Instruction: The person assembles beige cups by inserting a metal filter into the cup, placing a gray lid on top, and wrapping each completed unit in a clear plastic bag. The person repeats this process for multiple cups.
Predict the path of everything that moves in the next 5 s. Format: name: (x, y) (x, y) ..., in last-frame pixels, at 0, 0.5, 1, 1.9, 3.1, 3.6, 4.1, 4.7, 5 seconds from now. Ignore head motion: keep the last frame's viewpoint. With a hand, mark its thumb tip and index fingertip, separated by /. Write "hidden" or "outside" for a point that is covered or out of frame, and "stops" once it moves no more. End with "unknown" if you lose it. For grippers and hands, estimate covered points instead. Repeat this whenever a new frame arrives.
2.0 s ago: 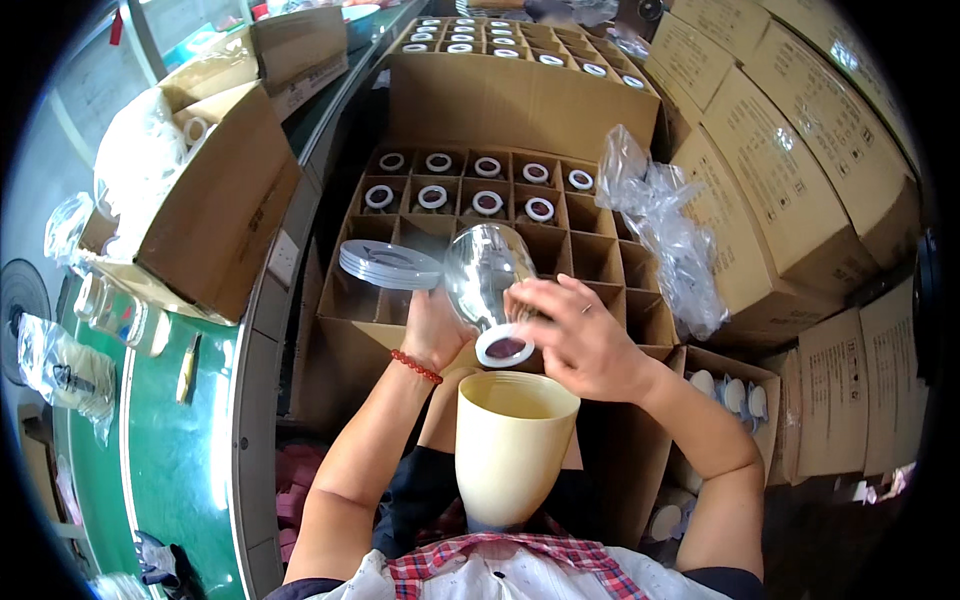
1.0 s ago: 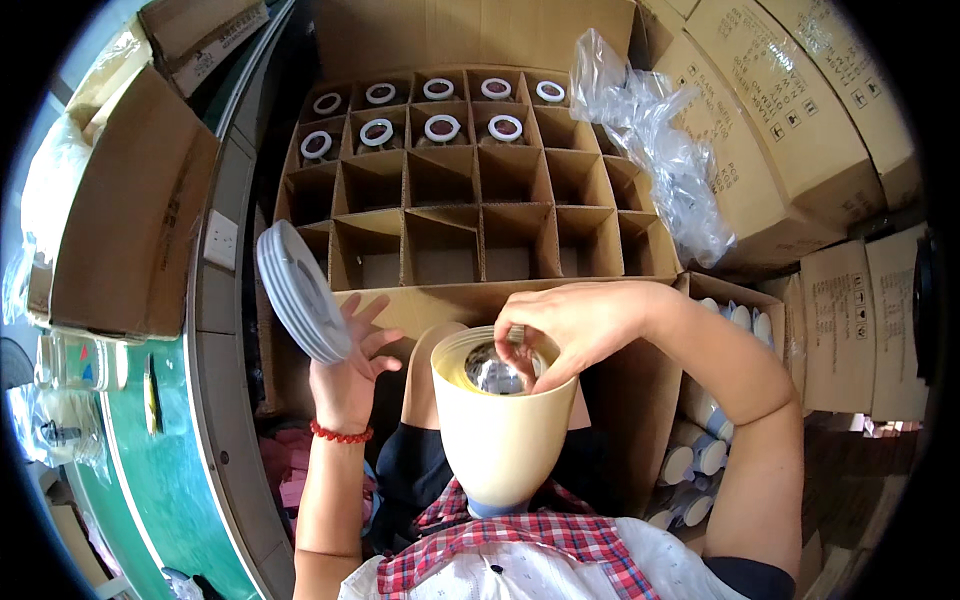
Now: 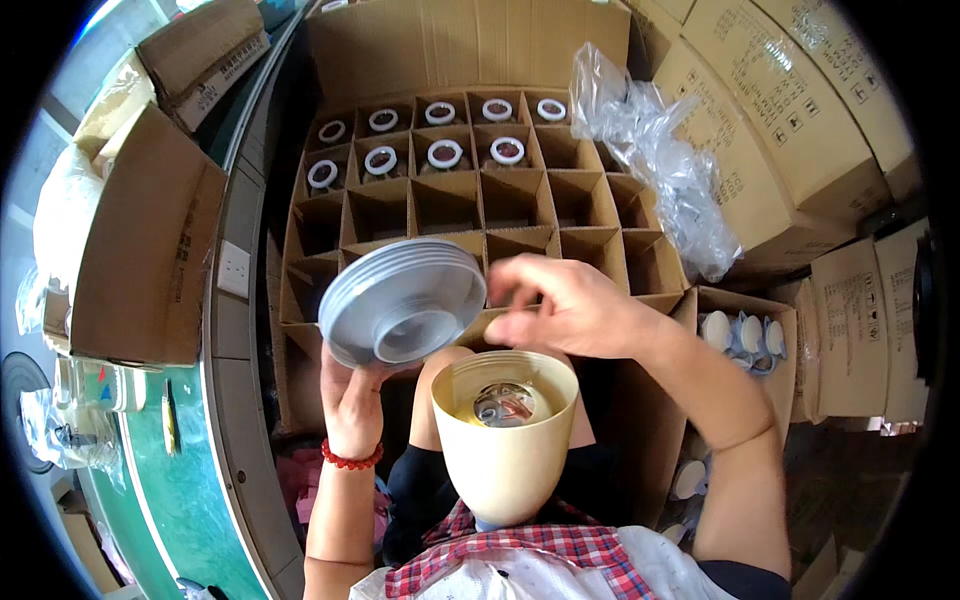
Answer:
beige cup with gray handle: (504, 446) (504, 446) (504, 446) (509, 458) (524, 463) (520, 453) (530, 457) (521, 479) (500, 467)
round gray lid: (402, 303) (492, 307) (502, 291) (506, 385) (535, 378) (546, 371) (559, 379) (497, 380) (503, 401)
left hand: (376, 354)/(365, 313) (413, 322)/(454, 298) (510, 361)/(468, 284) (450, 391)/(478, 379) (532, 427)/(535, 408) (544, 415)/(548, 388) (556, 416)/(554, 386) (576, 425)/(581, 395) (445, 421)/(464, 423)
right hand: (503, 345)/(502, 306) (574, 370)/(557, 327) (576, 350)/(543, 328) (557, 401)/(545, 390) (532, 310)/(481, 342) (512, 292)/(464, 328) (515, 289)/(472, 318) (502, 296)/(453, 341) (555, 370)/(521, 360)

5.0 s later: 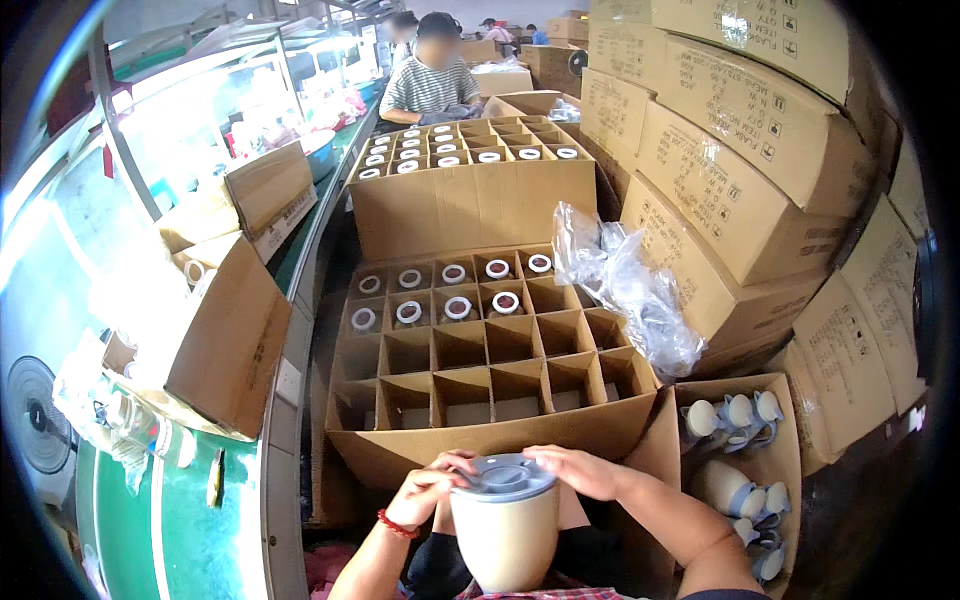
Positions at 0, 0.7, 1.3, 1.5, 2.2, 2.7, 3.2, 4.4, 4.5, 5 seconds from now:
beige cup with gray handle: (506, 537) (499, 541) (507, 537) (511, 534) (519, 529) (507, 538) (524, 545) outside (517, 597) (509, 520)
round gray lid: (502, 475) (495, 481) (505, 477) (511, 474) (522, 474) (506, 481) (521, 470) (551, 551) (558, 546) (515, 457)
left hand: (458, 486)/(472, 488) (445, 491)/(463, 497) (459, 489)/(476, 491) (471, 471)/(488, 474) (478, 483)/(494, 484) (457, 493)/(478, 496) (541, 496)/(542, 482) (483, 522)/(486, 515) (472, 532)/(468, 527) (428, 490)/(440, 494)
right hand: (540, 451)/(519, 453) (541, 463)/(524, 457) (555, 455)/(529, 452) (547, 430)/(525, 438) (546, 415)/(518, 442) (555, 451)/(530, 455) (507, 430)/(473, 450) (565, 572)/(582, 543) (572, 565)/(584, 537) (666, 366)/(672, 346)

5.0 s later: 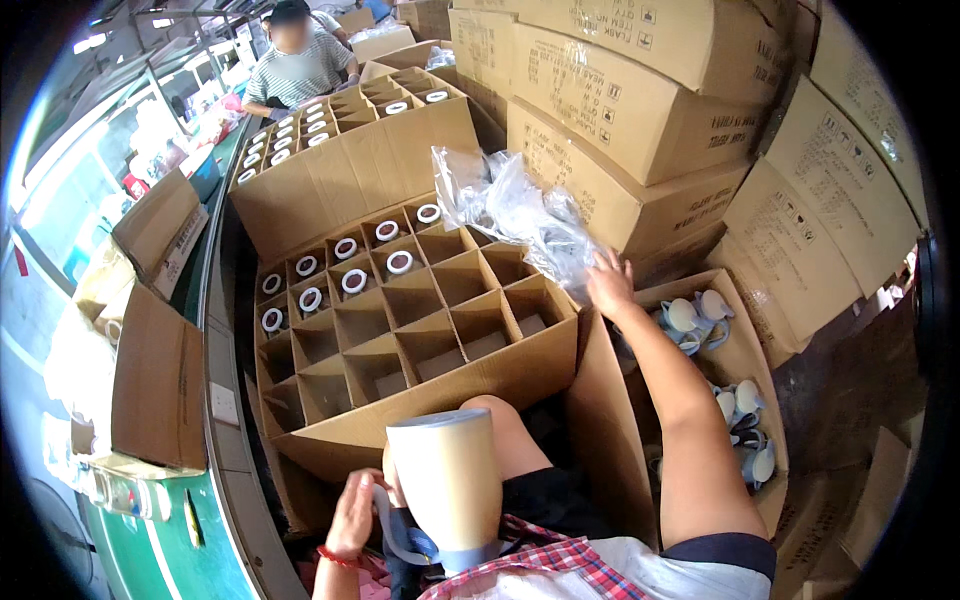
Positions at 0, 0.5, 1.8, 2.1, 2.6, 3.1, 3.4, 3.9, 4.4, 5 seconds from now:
beige cup with gray handle: (449, 487) (460, 480) (448, 492) (444, 481) (447, 500) (400, 507) (160, 581) outside (129, 584) (129, 584)
clear plastic bag: (570, 262) (489, 315) (440, 429) (441, 445) (428, 493) (393, 521) (141, 583) hidden (122, 581) (122, 581)
beige cup with gray handle: hidden (665, 462) (665, 462) (665, 462) (655, 462) (677, 451) (680, 428) (554, 370) (441, 511) (446, 503)
left hand: (361, 476)/(377, 477) (433, 364)/(435, 350) (363, 505)/(370, 502) (347, 507)/(353, 500) outside (399, 579)/(392, 571) outside unknown
right hand: (579, 287)/(580, 265) (476, 334)/(466, 332) (497, 530)/(517, 521) (501, 539)/(497, 531) (636, 465)/(640, 442) (669, 467)/(667, 428) (683, 420)/(682, 407) (653, 415)/(659, 345) (513, 546)/(509, 523) (426, 400)/(404, 406)

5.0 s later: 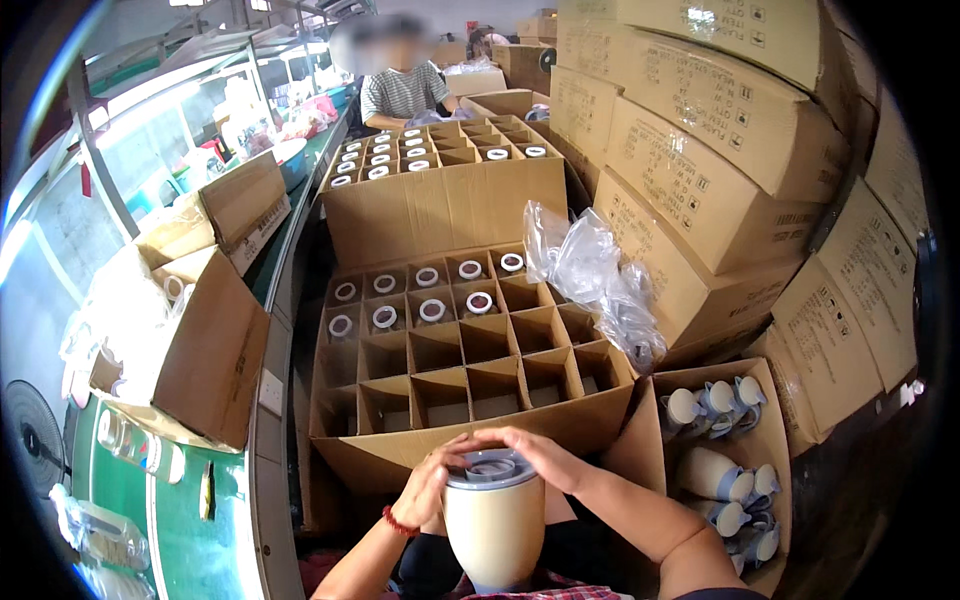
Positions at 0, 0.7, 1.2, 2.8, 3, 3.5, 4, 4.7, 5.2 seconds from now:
round gray lid: (490, 469) (488, 463) (463, 429) (398, 382) (408, 387) (391, 412) (419, 405) (420, 398) (462, 403)
shiny metal filter insert: (478, 304) (478, 304) (478, 304) (486, 409) (490, 426) (481, 466) (485, 481) hidden hidden
left hand: (452, 464)/(478, 461) (442, 450)/(473, 437) (451, 402)/(441, 386) (429, 388)/(466, 383) (433, 397)/(465, 392) (381, 438)/(399, 424) (398, 437)/(400, 415) (402, 436)/(398, 407) (429, 433)/(428, 400)
right hand: (508, 431)/(479, 433) (508, 426)/(484, 432) (454, 384)/(451, 393) (497, 370)/(497, 358) (500, 411)/(486, 385) (504, 470)/(490, 454) (490, 482)/(499, 462) (480, 475)/(497, 454) (521, 370)/(499, 372)

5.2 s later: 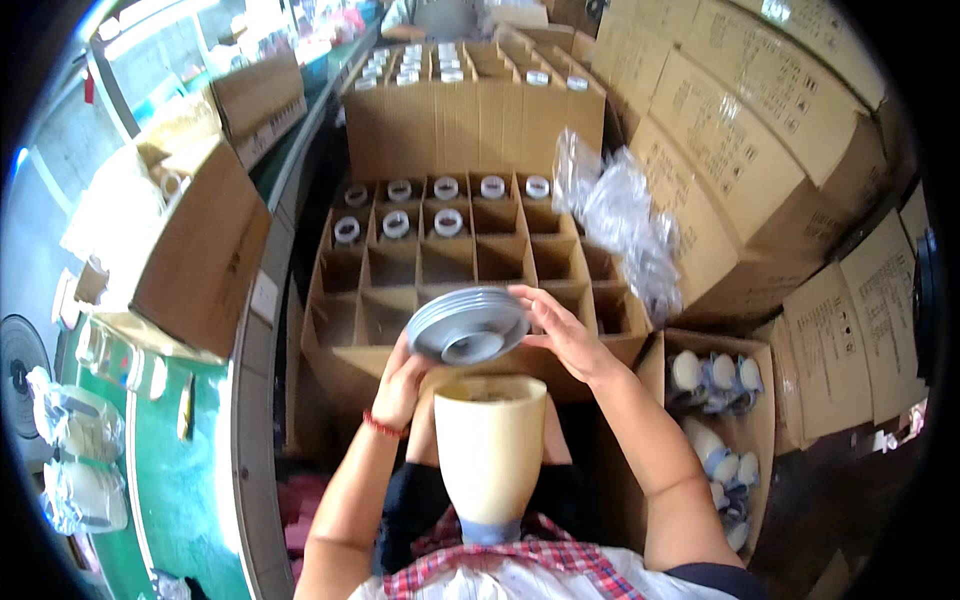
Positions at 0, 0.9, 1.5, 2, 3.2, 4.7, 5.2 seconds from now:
beige cup with gray handle: (490, 454) (491, 462) (494, 468) (490, 466) (502, 466) (492, 473) (503, 470)
round gray lid: (468, 325) (486, 390) (493, 394) (489, 393) (508, 396) (497, 400) (514, 399)
left hand: (426, 356)/(429, 319) (429, 379)/(460, 389) (436, 387)/(460, 399) (432, 390)/(459, 401) (488, 417)/(490, 416) (455, 409)/(468, 417) (491, 422)/(498, 411)
right hand: (540, 297)/(511, 296) (531, 400)/(517, 401) (546, 396)/(529, 399) (516, 404)/(507, 400) (552, 401)/(536, 409) (542, 390)/(510, 399) (528, 348)/(493, 375)

